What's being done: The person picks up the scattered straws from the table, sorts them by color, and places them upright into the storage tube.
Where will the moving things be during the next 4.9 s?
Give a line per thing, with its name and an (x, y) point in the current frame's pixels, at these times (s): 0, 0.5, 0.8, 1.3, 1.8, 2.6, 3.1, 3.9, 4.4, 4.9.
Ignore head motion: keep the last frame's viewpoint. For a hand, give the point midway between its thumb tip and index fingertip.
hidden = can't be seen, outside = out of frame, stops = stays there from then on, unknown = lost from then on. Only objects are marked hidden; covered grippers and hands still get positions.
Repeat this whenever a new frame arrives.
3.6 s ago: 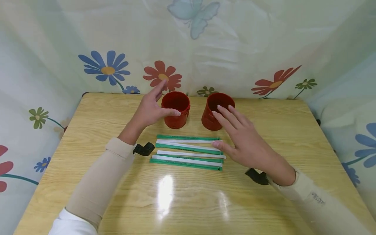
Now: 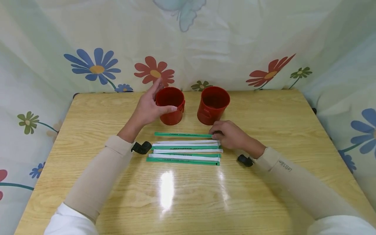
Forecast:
green wrapped straw: (186, 135) (198, 118) (206, 106) (202, 84) (186, 60) (168, 54) (163, 58) (175, 84) stops

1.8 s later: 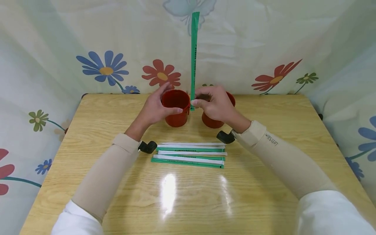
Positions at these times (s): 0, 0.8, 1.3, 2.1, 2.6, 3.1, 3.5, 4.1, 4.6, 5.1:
green wrapped straw: (194, 62) (175, 56) (171, 59) (182, 85) (187, 87) stops
right hand: (199, 103) (184, 94) (181, 96) (189, 93) (199, 96) (211, 108) (219, 125) (223, 144) (221, 150) (223, 152)

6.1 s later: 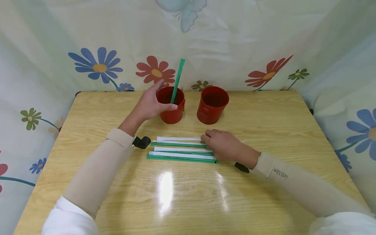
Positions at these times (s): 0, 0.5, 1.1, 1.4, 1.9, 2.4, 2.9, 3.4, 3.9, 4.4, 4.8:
green wrapped straw: (184, 145) (184, 145) (186, 132) (202, 88) (194, 71) (185, 54) (176, 37) (171, 48) (173, 52) (179, 81) (179, 81)
right hand: (215, 146) (216, 149) (220, 142) (215, 124) unknown

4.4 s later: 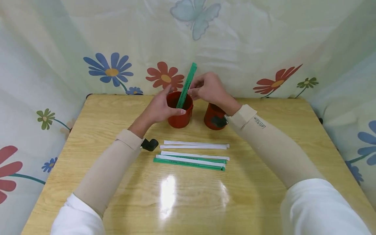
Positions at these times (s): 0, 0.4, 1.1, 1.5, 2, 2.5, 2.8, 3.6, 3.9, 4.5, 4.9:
green wrapped straw: (195, 159) (195, 159) (195, 159) (195, 159) (192, 158) (193, 158) (195, 146) (205, 102) (208, 88) (203, 63) (195, 72)
right hand: (197, 93) (206, 105) (214, 155) (215, 158) (212, 160) (216, 162) (218, 154) (216, 124) (215, 112) (205, 89) (198, 93)

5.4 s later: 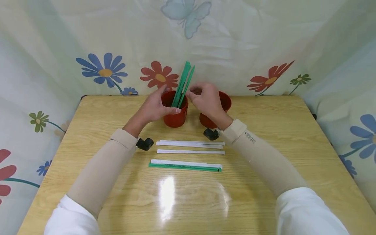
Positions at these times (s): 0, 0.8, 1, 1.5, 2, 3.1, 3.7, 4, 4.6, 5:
green wrapped straw: (185, 168) (185, 168) (183, 167) (185, 169) (190, 142) (198, 53) (182, 58) (177, 63) (181, 72) (171, 82)
right hand: (195, 92) (203, 149) (206, 167) (210, 168) (212, 151) (196, 82) (185, 80) (182, 83) (182, 89) (181, 90)

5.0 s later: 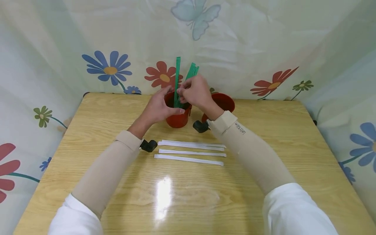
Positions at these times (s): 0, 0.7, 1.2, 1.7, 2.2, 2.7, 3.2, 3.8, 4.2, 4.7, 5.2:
white wrapped straw: (189, 159) (189, 159) (189, 159) (189, 159) (195, 158) (195, 166) (215, 165) (239, 115) (264, 76) (259, 58) (249, 62)
left hand: (188, 99) (188, 98) (189, 91) (224, 101) (231, 100) (232, 102) (232, 103) (233, 100) (233, 99) (233, 99) (234, 102)
right hand: (186, 91) (210, 118) (227, 139) (222, 155) (222, 160) (229, 166) (244, 164) (244, 145) (247, 114) (243, 95) (237, 95)

